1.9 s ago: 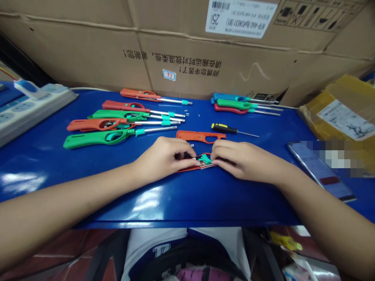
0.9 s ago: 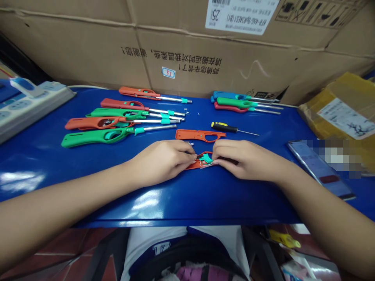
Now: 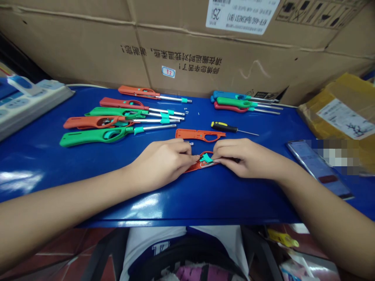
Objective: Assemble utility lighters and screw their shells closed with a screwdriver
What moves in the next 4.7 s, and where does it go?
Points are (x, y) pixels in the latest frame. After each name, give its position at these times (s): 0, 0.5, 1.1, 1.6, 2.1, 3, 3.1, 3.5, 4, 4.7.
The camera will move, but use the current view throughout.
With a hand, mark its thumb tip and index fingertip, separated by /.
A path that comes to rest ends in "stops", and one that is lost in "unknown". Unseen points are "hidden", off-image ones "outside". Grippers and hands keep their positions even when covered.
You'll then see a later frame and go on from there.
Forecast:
orange lighter body with teal trigger: (202, 162) (203, 165) (202, 165) (201, 164) (202, 167) (200, 169) (200, 169) (200, 170) (201, 164) (200, 159)
left hand: (197, 161)/(194, 164) (197, 165)/(186, 169) (197, 166)/(187, 170) (197, 164)/(189, 170) (196, 166)/(191, 169) (195, 166)/(201, 165) (196, 166)/(201, 165) (197, 167)/(201, 167) (199, 164)/(201, 164) (199, 162)/(203, 156)
right hand: (217, 160)/(218, 168) (218, 162)/(220, 169) (217, 160)/(218, 166) (220, 158)/(217, 166) (215, 163)/(217, 168) (208, 169)/(211, 169) (207, 168)/(210, 168) (206, 170)/(209, 169) (208, 164)/(208, 165) (207, 159)/(208, 161)

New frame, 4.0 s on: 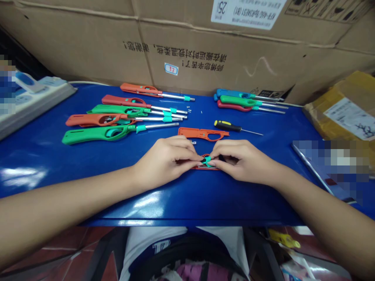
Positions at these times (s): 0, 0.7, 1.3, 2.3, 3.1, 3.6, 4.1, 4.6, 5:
orange lighter body with teal trigger: (204, 164) (203, 158) (204, 156) (205, 159) (207, 162) (206, 163) (206, 162) (203, 160) (201, 159)
left hand: (202, 164)/(205, 164) (202, 161)/(207, 156) (198, 152)/(203, 151) (198, 158)/(204, 159) (201, 165)/(206, 159) (200, 166)/(204, 162) (200, 164)/(206, 162) (198, 165)/(206, 151) (204, 164)/(207, 153)
right hand: (211, 163)/(211, 164) (210, 159)/(211, 161) (209, 156)/(211, 159) (218, 159)/(218, 163) (219, 166)/(219, 170) (219, 166)/(221, 171) (220, 162)/(219, 167) (214, 162)/(214, 158) (210, 165)/(206, 154)

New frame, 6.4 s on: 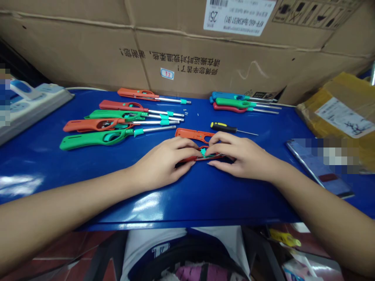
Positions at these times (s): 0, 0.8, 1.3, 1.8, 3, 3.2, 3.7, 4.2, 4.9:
small clear gas tank: hidden hidden hidden hidden (181, 142) (183, 135) (195, 154) (197, 157) (198, 157)
left hand: (195, 161)/(204, 159) (196, 162)/(204, 160) (195, 161)/(201, 160) (195, 163)/(206, 155) (182, 142)/(181, 143) (184, 137)/(187, 134) (195, 156)/(198, 155) (196, 160)/(203, 157) (199, 160)/(205, 156)
right hand: (213, 162)/(207, 158) (219, 156)/(216, 155) (219, 157)/(215, 157) (210, 156)/(213, 157) (217, 160)/(214, 159) (216, 159)/(215, 159) (211, 151)/(211, 154) (209, 156)/(210, 158) (211, 154)/(212, 150)

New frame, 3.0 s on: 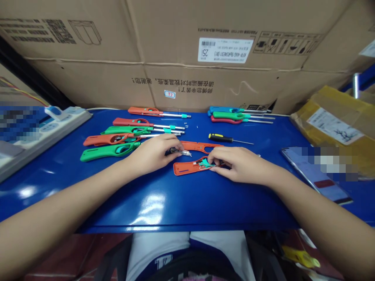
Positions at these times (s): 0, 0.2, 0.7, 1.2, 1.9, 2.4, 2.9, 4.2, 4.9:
small clear gas tank: (182, 152) (183, 146) (193, 163) (196, 165) (196, 166) (196, 163) (197, 162) (196, 166) (197, 170)
left hand: (183, 153)/(182, 153) (184, 148)/(187, 145) (193, 165)/(197, 163) (194, 168)/(201, 166) (197, 168)/(203, 165) (196, 163)/(200, 162) (195, 163)/(200, 161) (194, 169)/(203, 164) (194, 172)/(203, 168)
right hand: (215, 168)/(212, 167) (213, 167)/(212, 167) (208, 159)/(209, 163) (206, 165)/(207, 166) (208, 162)/(209, 159) (208, 160)/(209, 164) (207, 162)/(207, 163) (209, 166)/(209, 171) (209, 170)/(207, 176)

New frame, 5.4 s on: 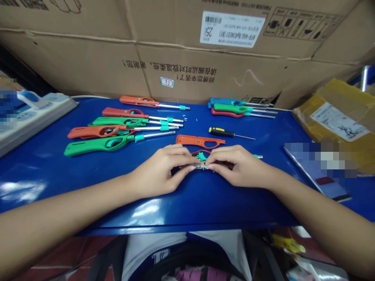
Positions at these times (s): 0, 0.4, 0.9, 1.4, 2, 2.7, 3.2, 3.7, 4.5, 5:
small clear gas tank: (197, 165) (196, 161) (196, 162) (197, 165) (196, 160) (186, 158) (186, 157) (186, 157) hidden hidden
left hand: (194, 167)/(205, 165) (193, 163)/(203, 159) (194, 164)/(203, 161) (197, 166)/(207, 162) (195, 163)/(203, 159) (186, 159)/(191, 158) (187, 159)/(191, 157) (186, 160)/(190, 157) (186, 163)/(201, 158) (182, 164)/(201, 160)
right hand: (209, 167)/(207, 172) (209, 160)/(206, 163) (209, 163)/(206, 165) (208, 163)/(209, 167) (210, 160)/(208, 165) (209, 163)/(199, 155) (209, 163)/(196, 153) (208, 167)/(195, 159) (218, 160)/(218, 156) (216, 158)/(215, 160)

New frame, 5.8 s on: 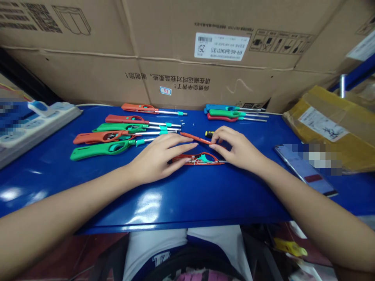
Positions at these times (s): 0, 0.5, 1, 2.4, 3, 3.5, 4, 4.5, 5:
orange lighter body with teal trigger: (200, 160) (198, 162) (199, 161) (196, 156) (197, 149) (198, 151) (195, 156) (196, 158) (190, 157)
orange lighter shell cover: (198, 139) (196, 153) (196, 158) (194, 154) (195, 146) (194, 148) (193, 154) (193, 156) (187, 156)
left hand: (187, 160)/(198, 147) (184, 160)/(188, 151) (184, 166)/(187, 157) (185, 159)/(184, 154) (180, 151)/(180, 147) (187, 146)/(192, 144) (190, 163)/(199, 152) (191, 164)/(199, 156) (184, 163)/(191, 154)
right hand: (211, 145)/(212, 146) (208, 150)/(204, 143) (207, 165)/(200, 153) (206, 159)/(202, 158) (210, 152)/(207, 151) (209, 156)/(198, 142) (208, 161)/(195, 152) (202, 164)/(194, 155) (208, 159)/(201, 155)

